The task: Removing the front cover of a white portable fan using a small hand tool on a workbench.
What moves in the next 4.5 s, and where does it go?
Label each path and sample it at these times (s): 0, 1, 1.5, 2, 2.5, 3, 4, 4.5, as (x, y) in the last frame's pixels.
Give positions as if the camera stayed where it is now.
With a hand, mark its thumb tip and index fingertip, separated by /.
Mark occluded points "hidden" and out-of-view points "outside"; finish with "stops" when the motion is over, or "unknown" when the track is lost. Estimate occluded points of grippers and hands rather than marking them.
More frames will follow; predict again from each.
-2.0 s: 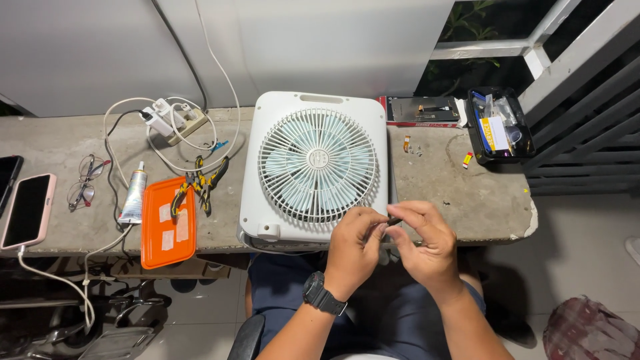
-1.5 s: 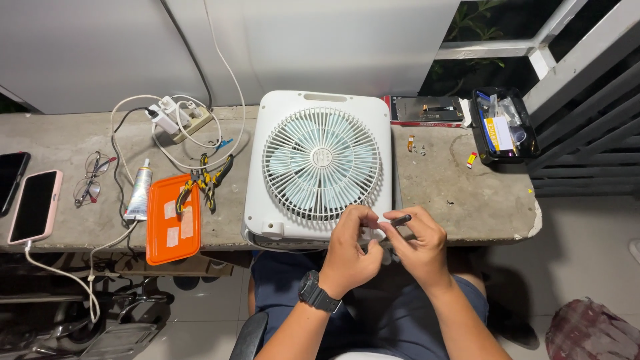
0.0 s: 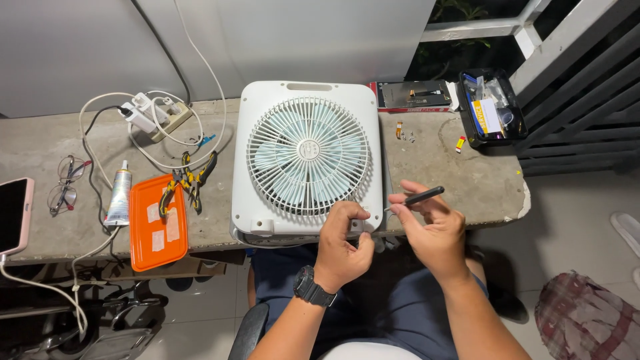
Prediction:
black-handled screwdriver: (417, 198) (390, 214) (387, 207) (411, 192) (389, 207) (394, 204) (416, 179) (424, 191)
left hand: (362, 230)/(366, 218) (362, 229)/(367, 218) (364, 229)/(369, 218) (364, 228)/(369, 217) (363, 229)/(368, 218) (363, 229)/(368, 218) (361, 226)/(358, 209) (380, 208)/(365, 186)
right hand: (395, 206)/(403, 186) (377, 215)/(377, 206) (379, 214)/(376, 202) (393, 202)/(396, 187) (385, 211)/(379, 204) (388, 211)/(382, 198) (414, 193)/(411, 183) (345, 232)/(361, 189)

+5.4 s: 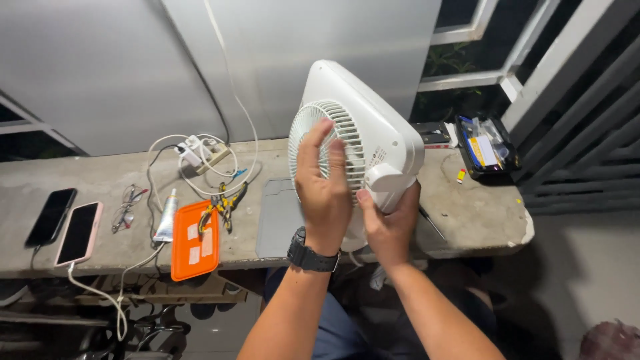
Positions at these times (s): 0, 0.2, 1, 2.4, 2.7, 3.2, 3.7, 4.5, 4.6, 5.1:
white portable box fan: (355, 145) (328, 130) (308, 189) (358, 157) (326, 195) (316, 211) (316, 204) stops
black-handled screwdriver: (431, 222) (431, 222) (431, 222) (431, 222) (431, 222) (431, 222) (431, 222) (431, 222) (431, 222) (412, 197)
small metal screw: hidden hidden hidden hidden hidden hidden (371, 205) (422, 168) (419, 173) hidden
left hand: (337, 146)/(334, 125) (258, 161)/(274, 137) (231, 223)/(242, 212) (282, 189)/(303, 193) (312, 206)/(320, 194) (354, 201)/(357, 202) (381, 211)/(376, 196) (371, 208)/(374, 203) (371, 209)/(375, 203) (347, 222)/(350, 216)
right hand: (360, 191)/(394, 168) (334, 191)/(367, 150) (278, 232)/(248, 222) (420, 170)/(430, 160) (384, 195)/(377, 196) (368, 210)/(379, 202) (379, 216)/(378, 202) (428, 167)/(424, 163) (426, 165)/(423, 161) (414, 204)/(413, 190)

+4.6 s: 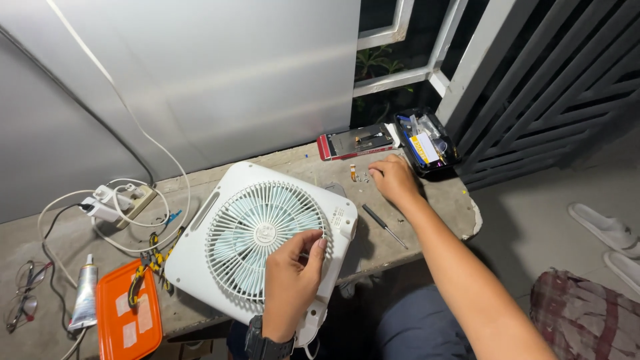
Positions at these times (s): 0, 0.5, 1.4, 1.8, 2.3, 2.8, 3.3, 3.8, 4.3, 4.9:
white portable box fan: (262, 245) (262, 245) (267, 254) (278, 247) (283, 244) (271, 248) stops
black-handled screwdriver: (383, 225) (364, 209) (367, 237) (361, 338) (333, 349) (384, 281) (372, 284) (339, 318) outside (308, 347)
fan's white power cord with plug: (311, 351) (311, 351) (311, 351) (311, 351) (311, 351) (311, 351) (219, 307) (237, 324) (262, 333) (201, 354)
left hand: (323, 243)/(326, 234) (298, 267)/(301, 258) (215, 272)/(184, 269) (216, 220)/(223, 178) (268, 183)/(256, 168) (272, 309)/(270, 316) (328, 305)/(334, 310) (292, 303)/(300, 305) outside (171, 299)/(190, 284)
right hand: (372, 171)/(368, 166) (367, 214)/(363, 200) (343, 220)/(341, 214) (331, 308)/(326, 293) (301, 319)/(297, 310) (356, 255)/(350, 256) (355, 288)/(351, 295) (333, 321)/(335, 315) outside (314, 344)/(270, 316)

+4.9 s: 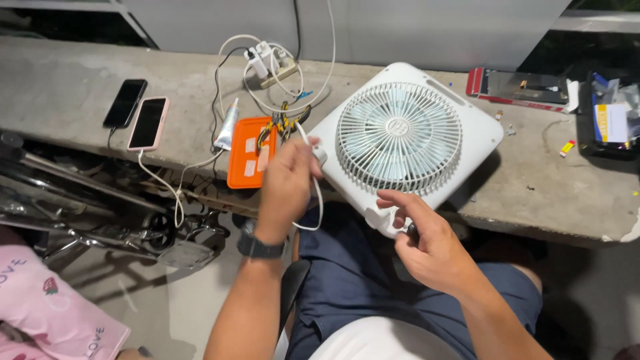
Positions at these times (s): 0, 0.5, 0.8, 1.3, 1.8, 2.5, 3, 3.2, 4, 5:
white portable box fan: (402, 146) (402, 146) (402, 146) (398, 143) (383, 155) (412, 142) (407, 138) (413, 132) stops
black-handled screwdriver: (411, 231) (443, 215) (433, 198) (509, 155) (498, 133) (508, 213) (481, 217) (507, 211) (502, 188) (452, 212)
fan's white power cord with plug: (318, 195) (313, 156) (364, 282) (384, 213) stops
left hand: (308, 144)/(321, 143) (311, 174)/(306, 181) (315, 230)/(303, 227) (433, 180)/(425, 153) (340, 195)/(309, 174) (342, 140)/(340, 104) (332, 97)/(334, 94) (361, 132)/(365, 117) (432, 229)/(423, 213) (443, 218)/(446, 206)
right hand: (406, 239)/(379, 197) (436, 222)/(421, 197) (426, 208)/(419, 185) (494, 152)/(502, 131) (485, 124)/(484, 122) (479, 193)/(496, 180) (453, 213)/(478, 198) (487, 199)/(492, 191) (510, 191)/(512, 176) (451, 217)/(454, 201)

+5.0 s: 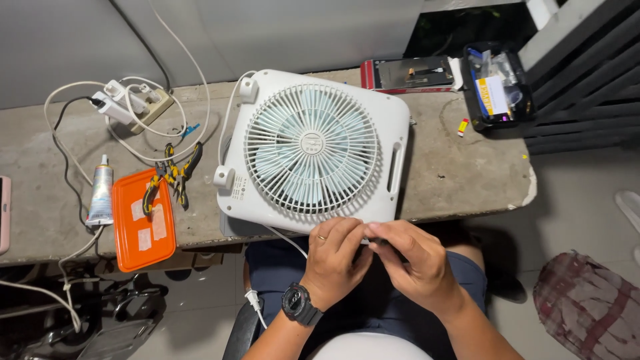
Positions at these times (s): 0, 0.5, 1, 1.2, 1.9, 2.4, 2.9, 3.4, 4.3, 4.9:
black-handled screwdriver: (374, 240) (378, 203) (406, 213) (398, 209) (402, 209) (405, 209) (400, 203) (406, 211) (454, 134) (457, 95)
left hand: (370, 239)/(369, 226) (385, 219)/(374, 203) (393, 213)/(383, 194) (395, 214)/(383, 194) (388, 214)/(396, 206) (386, 215)/(399, 196) (384, 211)/(380, 215) (383, 221)/(381, 186) (387, 223)/(381, 184) (386, 222)/(387, 187)
right hand: (375, 243)/(372, 229) (374, 203)/(373, 193) (390, 202)/(388, 194) (396, 202)/(393, 190) (400, 206)/(399, 190) (411, 207)/(403, 192) (390, 209)/(388, 194) (387, 212)/(389, 199) (440, 133)/(440, 131) (443, 98)/(438, 100)

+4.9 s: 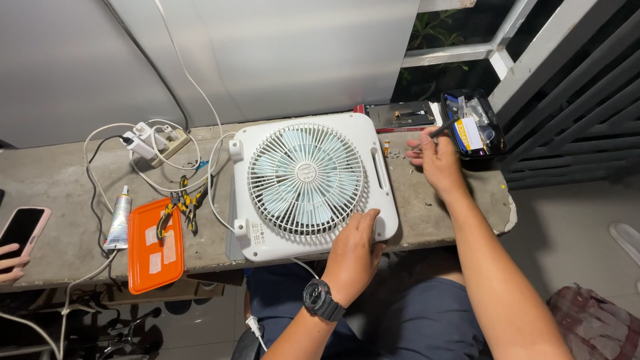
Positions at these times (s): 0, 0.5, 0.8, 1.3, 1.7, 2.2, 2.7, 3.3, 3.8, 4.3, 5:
black-handled screwdriver: (437, 132) (444, 190) (415, 181) (398, 187) (400, 182) (392, 190) (393, 190) (402, 191) (399, 182) (415, 177) (402, 186)
right hand: (425, 135)/(421, 137) (424, 197)/(440, 173) (401, 191)/(440, 155) (388, 194)/(402, 172) (395, 182)/(394, 173) (400, 184)/(395, 172) (400, 180)/(401, 169) (382, 196)/(388, 185) (386, 194)/(390, 182) (398, 188)/(404, 171) (394, 193)/(393, 183)

